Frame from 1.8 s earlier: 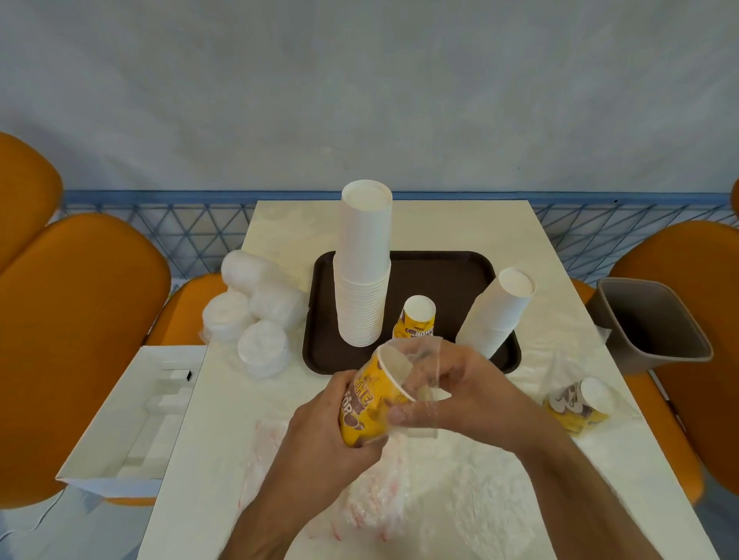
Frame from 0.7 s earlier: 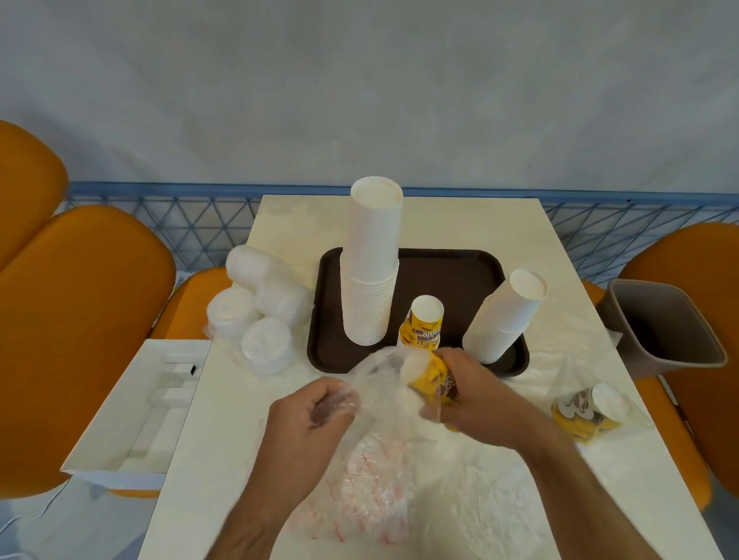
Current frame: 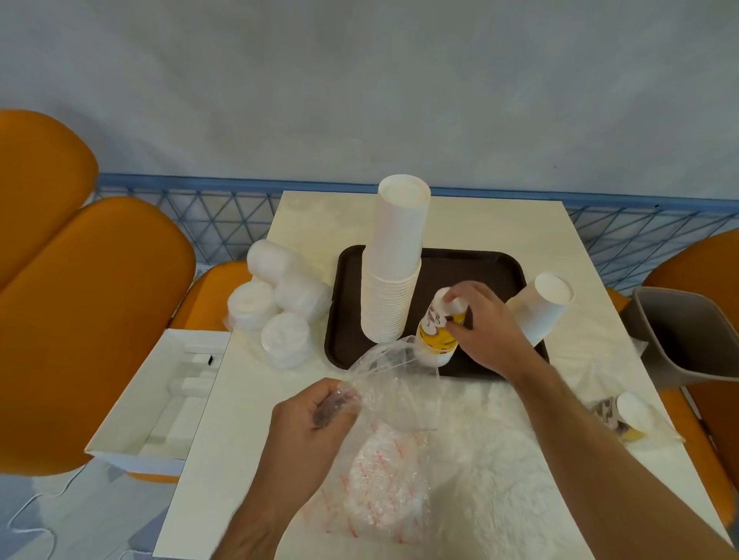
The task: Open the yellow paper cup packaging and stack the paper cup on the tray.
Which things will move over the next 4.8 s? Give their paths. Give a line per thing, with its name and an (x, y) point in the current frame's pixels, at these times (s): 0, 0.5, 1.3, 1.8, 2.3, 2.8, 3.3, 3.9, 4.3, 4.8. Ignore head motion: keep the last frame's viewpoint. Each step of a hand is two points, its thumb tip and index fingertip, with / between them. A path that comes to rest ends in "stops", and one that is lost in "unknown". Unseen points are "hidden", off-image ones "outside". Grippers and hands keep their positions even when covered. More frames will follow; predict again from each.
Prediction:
clear plastic cup sleeve: (390, 381) (362, 343) (317, 373) (334, 397) (306, 404) (284, 437) (308, 472) (310, 475) (332, 479) (342, 478)
left hand: (354, 403)/(361, 404) (334, 375)/(350, 376) (286, 347)/(246, 327) (275, 383)/(298, 364) (288, 433)/(305, 347) (270, 448)/(285, 344) (276, 492)/(296, 394) (285, 446)/(288, 403) (304, 509)/(336, 434) (362, 476)/(368, 419)
right hand: (452, 324)/(446, 301) (425, 359)/(429, 342) (397, 403)/(429, 354) (431, 389)/(434, 328) (410, 416)/(420, 335) (401, 444)/(404, 367) (393, 523)/(401, 408) (364, 490)/(365, 441) (378, 511)/(382, 441) (462, 451)/(491, 409)

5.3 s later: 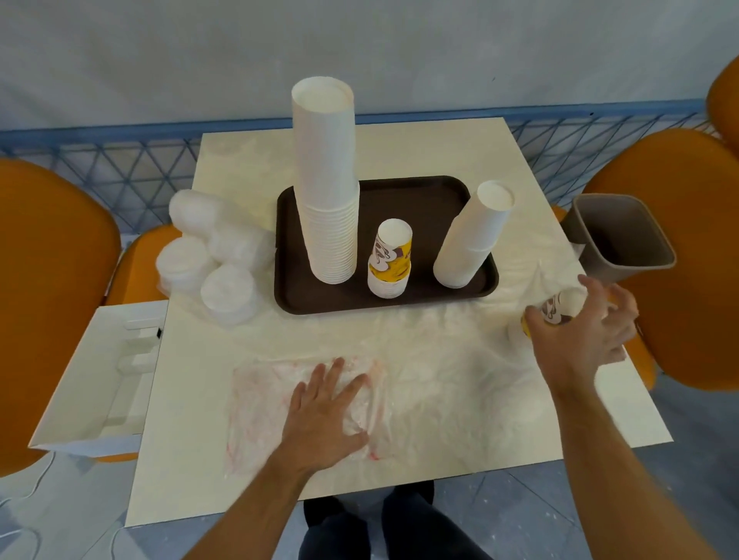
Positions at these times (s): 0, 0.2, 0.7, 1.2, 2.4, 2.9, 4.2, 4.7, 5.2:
clear plastic cup sleeve: (540, 300) (544, 296) (567, 282) (445, 281) (426, 330) (433, 316) (426, 317) (414, 313) (419, 311)
yellow paper cup: (552, 312) (553, 310) (570, 297) (466, 310) (354, 344) (360, 355) (356, 359) (352, 361) (360, 362)
left hand: (368, 429)/(361, 369) (370, 428)/(362, 368) (385, 389)/(376, 344) (486, 344)/(454, 299) (396, 364)/(374, 278) (395, 367)/(368, 282) (395, 368)/(362, 282) (395, 361)/(356, 279) (398, 361)/(362, 273)
right hand: (530, 305)/(580, 277) (528, 304)/(561, 281) (553, 285)/(598, 261) (472, 288)/(433, 292) (450, 311)/(414, 324) (450, 275)/(453, 216) (418, 345)/(401, 304) (378, 340)/(401, 323) (381, 332)/(393, 307)

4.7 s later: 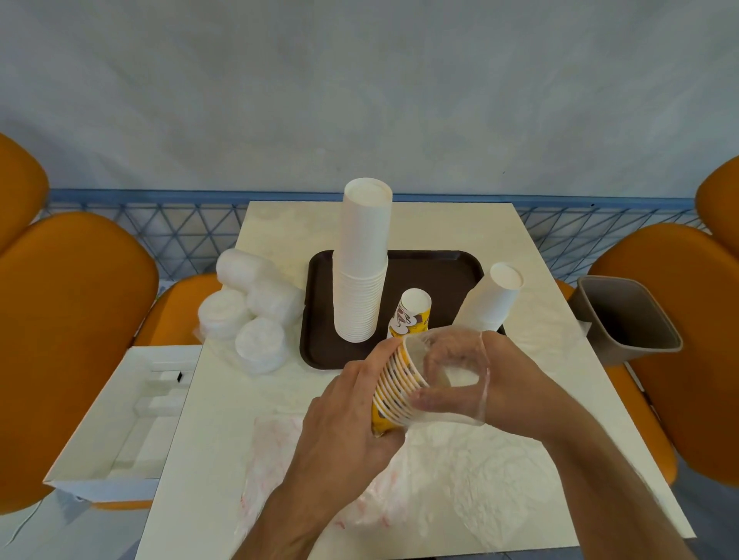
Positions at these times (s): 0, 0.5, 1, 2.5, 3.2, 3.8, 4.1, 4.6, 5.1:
clear plastic cup sleeve: (439, 375) (443, 374) (426, 341) (340, 320) (374, 318) (412, 349) (413, 351) (382, 328) (370, 329)
yellow paper cup: (380, 416) (387, 417) (375, 404) (335, 424) (344, 405) (372, 405) (376, 411) (358, 401) (352, 403)
nested yellow paper cups: (413, 372) (421, 371) (457, 341) (420, 287) (421, 296) stops
nested yellow paper cups: hidden hidden hidden hidden hidden (395, 349) (410, 345) (439, 330) (419, 347)
left hand: (417, 419)/(389, 342) (420, 420)/(393, 336) (416, 415)/(381, 335) (369, 388)/(313, 334) (382, 396)/(331, 333) (412, 410)/(381, 336) (415, 414)/(381, 340) (395, 399)/(353, 332) (390, 395)/(336, 327)
right hand: (406, 397)/(425, 384) (409, 390)/(420, 369) (479, 329)/(462, 295) (409, 284)/(424, 269) (440, 282)/(427, 277) (387, 381)/(398, 380) (421, 357)/(421, 351) (428, 370)/(431, 312) (399, 384)/(410, 329)

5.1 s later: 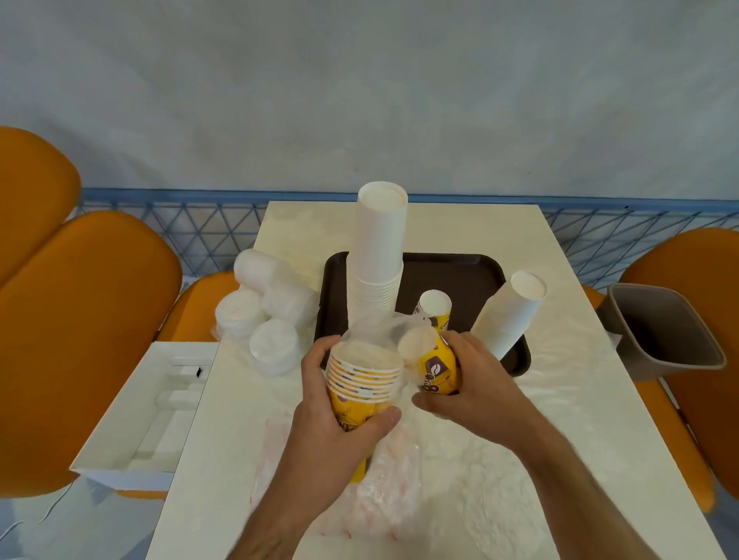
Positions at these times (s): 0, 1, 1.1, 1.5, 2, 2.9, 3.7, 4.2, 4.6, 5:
clear plastic cup sleeve: (379, 341) (380, 343) (383, 343) (405, 348) (426, 375) (415, 361) (384, 355) (382, 355) (388, 354) (405, 358)
yellow paper cup: (358, 418) (344, 428) (348, 428) (357, 420) (377, 428) (373, 426) (345, 429) (340, 429) (344, 427) (352, 424)
nested yellow paper cups: (431, 360) (427, 315) (428, 316) (437, 319) (437, 319) (437, 319) (437, 319) (437, 319) hidden hidden
nested yellow paper cups: hidden hidden hidden hidden (402, 385) (456, 374) (455, 355) (444, 292) (432, 315) (438, 314)
left hand: (398, 410)/(344, 339) (386, 419)/(329, 349) (388, 418)/(330, 347) (403, 427)/(347, 360) (424, 442)/(387, 371) (420, 436)/(385, 370) (389, 424)/(348, 367) (382, 425)/(339, 367) (388, 427)/(338, 370) (400, 435)/(344, 371)
right hand: (409, 397)/(423, 339) (426, 345)/(435, 305) (429, 351)/(434, 306) (487, 299)/(471, 287) (397, 404)/(402, 399) (458, 383)/(451, 336) (437, 390)/(445, 338) (431, 302)/(447, 270) (440, 319)/(437, 300) (459, 331)/(449, 328)

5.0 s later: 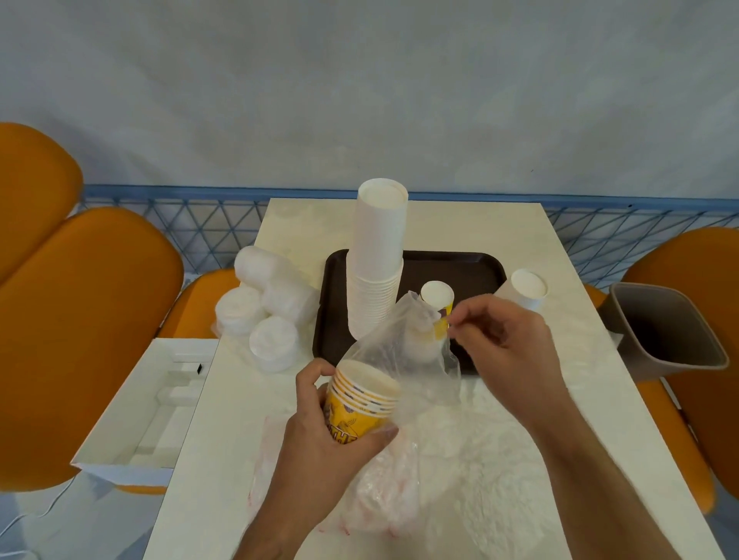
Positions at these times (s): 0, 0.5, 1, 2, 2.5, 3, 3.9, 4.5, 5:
clear plastic cup sleeve: (404, 356) (428, 390) (437, 374) (398, 358) (406, 354) (403, 353) (425, 358) (430, 381) (415, 353)
yellow paper cup: (350, 421) (374, 422) (381, 422) (363, 417) (358, 418) (355, 416) (376, 405) stops
nested yellow paper cups: hidden (400, 384) (412, 371) (435, 374) (464, 279) (433, 306) (438, 292) stops
nested yellow paper cups: hidden hidden hidden hidden hidden hidden hidden (394, 373) (419, 349)
left hand: (398, 433)/(343, 369) (431, 438)/(385, 366) (429, 439)/(384, 366) (404, 430)/(366, 360) (399, 432)/(363, 367) (398, 429)/(358, 367) (420, 425)/(376, 354) (436, 425)/(383, 351) (414, 422)/(367, 355)
right hand: (459, 329)/(449, 326) (401, 429)/(392, 408) (406, 387)/(425, 385) (413, 419)/(415, 354) (442, 296)/(484, 240) (433, 317)/(433, 295) (430, 358)/(419, 361) (413, 401)/(397, 378) (443, 353)/(445, 327)

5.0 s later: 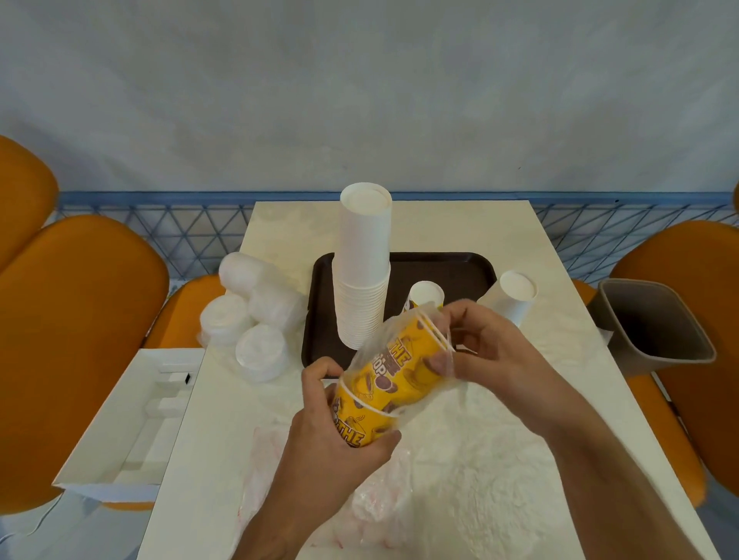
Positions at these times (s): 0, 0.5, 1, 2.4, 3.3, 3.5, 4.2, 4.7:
clear plastic cup sleeve: (402, 364) (379, 354) (364, 352) (364, 362) (388, 373) (412, 384) (413, 394) (394, 412)
yellow paper cup: (360, 420) (355, 410) (332, 409) (321, 423) (339, 416) (360, 416) (413, 395) (412, 407)
nested yellow paper cups: (404, 361) (418, 369) (447, 335) (421, 292) (419, 312) stops
left hand: (403, 436)/(351, 368) (394, 428)/(344, 362) (370, 423)/(319, 368) (362, 440)/(307, 380) (383, 439)/(348, 381) (397, 446)/(370, 379) (380, 435)/(377, 436) (368, 431)/(362, 443)
right hand: (430, 366)/(432, 336) (410, 414)/(400, 353) (430, 362)/(445, 305) (417, 323)/(443, 302) (455, 364)/(429, 371) (392, 406)/(386, 399) (420, 423)/(420, 354) (397, 454)/(394, 386)

